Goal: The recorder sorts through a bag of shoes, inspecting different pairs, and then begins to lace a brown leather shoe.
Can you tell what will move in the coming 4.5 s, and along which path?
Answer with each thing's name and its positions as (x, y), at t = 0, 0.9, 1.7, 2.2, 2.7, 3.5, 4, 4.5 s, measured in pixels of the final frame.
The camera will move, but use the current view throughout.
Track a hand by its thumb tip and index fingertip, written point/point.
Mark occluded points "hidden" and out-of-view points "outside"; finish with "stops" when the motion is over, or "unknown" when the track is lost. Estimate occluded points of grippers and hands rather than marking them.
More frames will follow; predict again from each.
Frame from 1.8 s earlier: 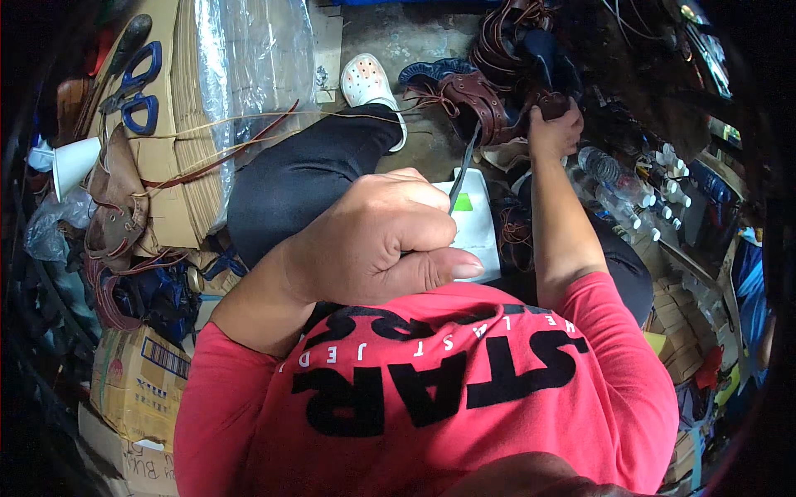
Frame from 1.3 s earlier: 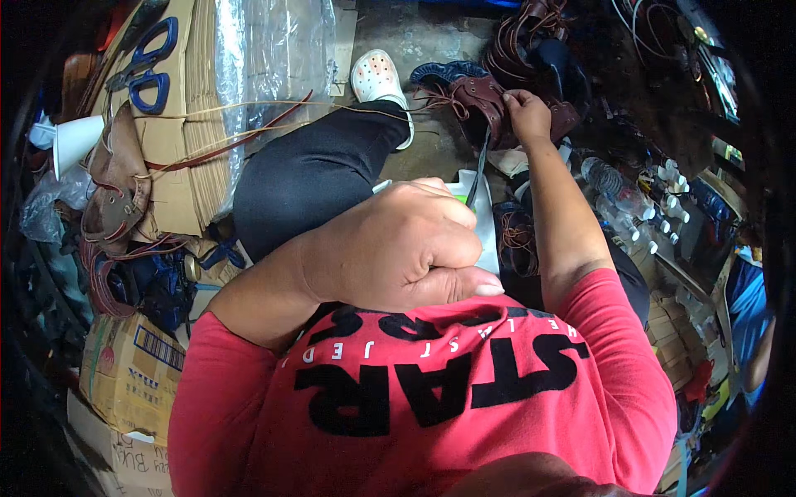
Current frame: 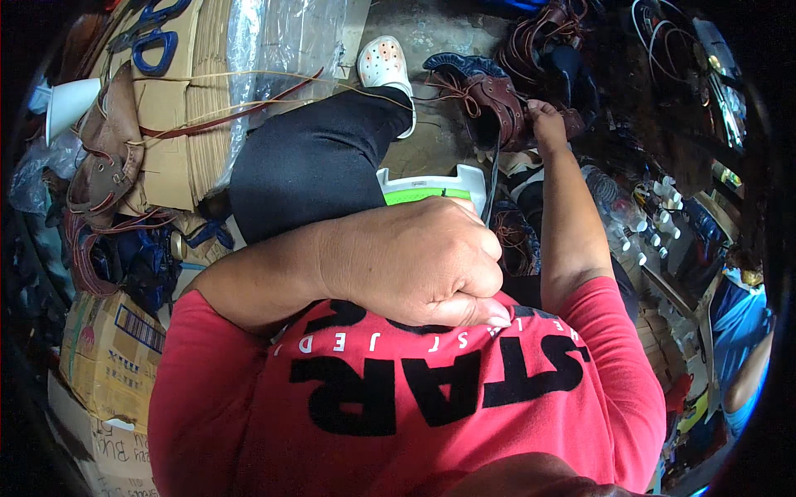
brown leather shoe uppers with laces and dark toes: (489, 102) (490, 102) (489, 101) (490, 102) (490, 102) (489, 102) (488, 104) (498, 153)
long gray strap: hidden (494, 184) (492, 187) (492, 187) (492, 187) (490, 185) (491, 185) (508, 228)
right hand: (527, 100)/(525, 100) (529, 103)/(524, 101) (530, 102)/(526, 101) (530, 101)/(526, 101) (530, 103)/(526, 101) (529, 102)/(526, 101) (534, 102)/(527, 100) (515, 196)/(510, 198)

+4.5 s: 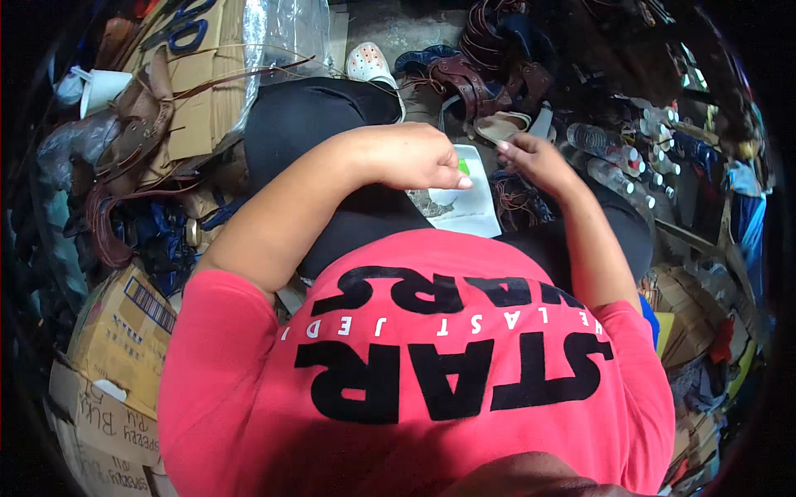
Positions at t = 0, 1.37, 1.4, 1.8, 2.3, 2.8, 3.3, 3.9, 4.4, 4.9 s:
brown leather shoe uppers with laces and dark toes: (458, 80) (446, 81) (446, 79) (468, 66) (545, 82) (561, 95) (562, 90) (566, 93) (576, 101) (571, 98)
long gray strap: (488, 142) (468, 176) (468, 174) (488, 154) (553, 328) stops
left hand: (465, 190)/(426, 183) (450, 85)/(437, 89) (453, 86)/(439, 93) (500, 84)/(496, 77) (556, 154)/(553, 134) (570, 185)/(575, 161) (572, 183)/(580, 161) (572, 185)/(581, 163) (571, 194)/(579, 173) (569, 202)/(572, 188)
right hand: (500, 144)/(499, 153) (477, 229)/(469, 232) (478, 230)/(470, 232) (482, 204)/(492, 208) (603, 139)/(588, 126) (599, 154)/(591, 140) (599, 157)/(593, 140) (621, 152)/(597, 141) (626, 149)/(600, 152) (604, 140)/(583, 136)

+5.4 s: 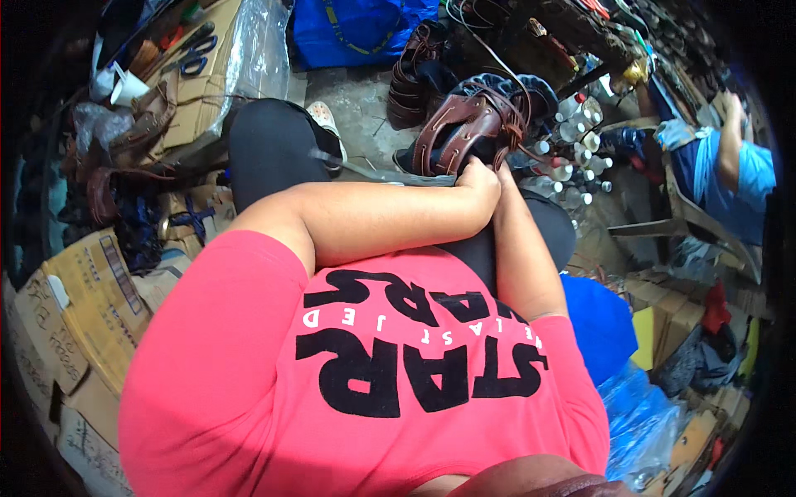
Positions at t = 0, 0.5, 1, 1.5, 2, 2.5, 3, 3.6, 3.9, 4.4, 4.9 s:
brown leather shoe uppers with laces and dark toes: (473, 124) (488, 128) (492, 128) (494, 130) (450, 110) (453, 135) (464, 126) (465, 122) (456, 128) (466, 121) (475, 114)
left hand: (472, 195)/(473, 188) (481, 199)/(480, 190) (484, 199)/(482, 187) (481, 197)/(480, 186) (465, 182)/(469, 171) (459, 117)/(455, 99) (385, 58)/(386, 64) (341, 23)/(346, 32) (336, 11)/(351, 9) (370, 50)/(360, 17) (450, 151)/(448, 144)
right hand: (470, 109)/(457, 117) (473, 110)/(458, 120) (483, 108)/(463, 115) (494, 103)/(469, 106) (499, 130)/(463, 130) (482, 133)/(460, 131) (486, 132)/(482, 130) (473, 136)/(489, 120) (482, 133)/(473, 128) unknown

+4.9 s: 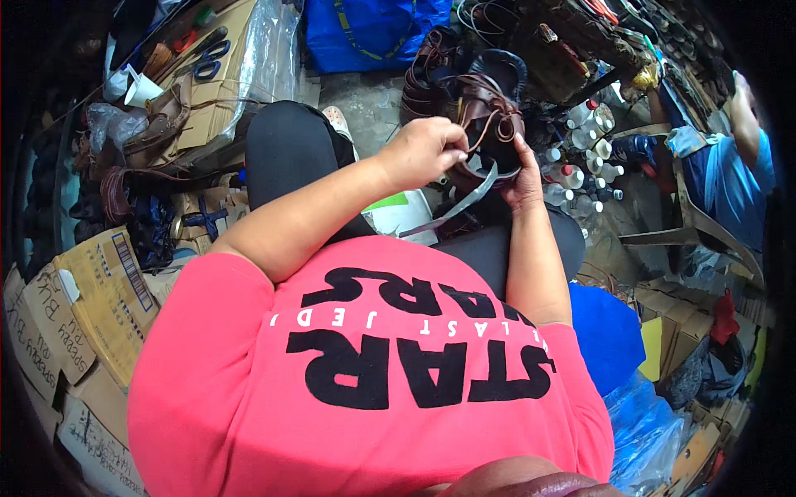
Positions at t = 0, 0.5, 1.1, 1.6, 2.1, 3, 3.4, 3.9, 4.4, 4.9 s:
brown leather shoe uppers with laces and dark toes: (488, 122) (513, 123) (504, 118) (500, 121) (499, 121) (466, 140) (438, 170) (438, 172) (469, 148) (420, 192)
left hand: (461, 158)/(460, 151) (414, 136)/(415, 133) (435, 205)/(444, 196) (449, 236)/(462, 223) (429, 164)/(442, 151) (442, 131)/(449, 107) (453, 150)/(457, 142) (455, 148)/(457, 144) (453, 118)/(452, 105) (434, 206)/(431, 198)
right hand: (516, 136)/(498, 131) (535, 135)/(526, 126) (520, 135)/(526, 121) (497, 141)/(534, 123) (495, 141)/(539, 121) (470, 166)/(491, 120) (442, 188)/(458, 141) (437, 194)/(456, 155) (488, 146)/(492, 137) (442, 155)/(424, 166)

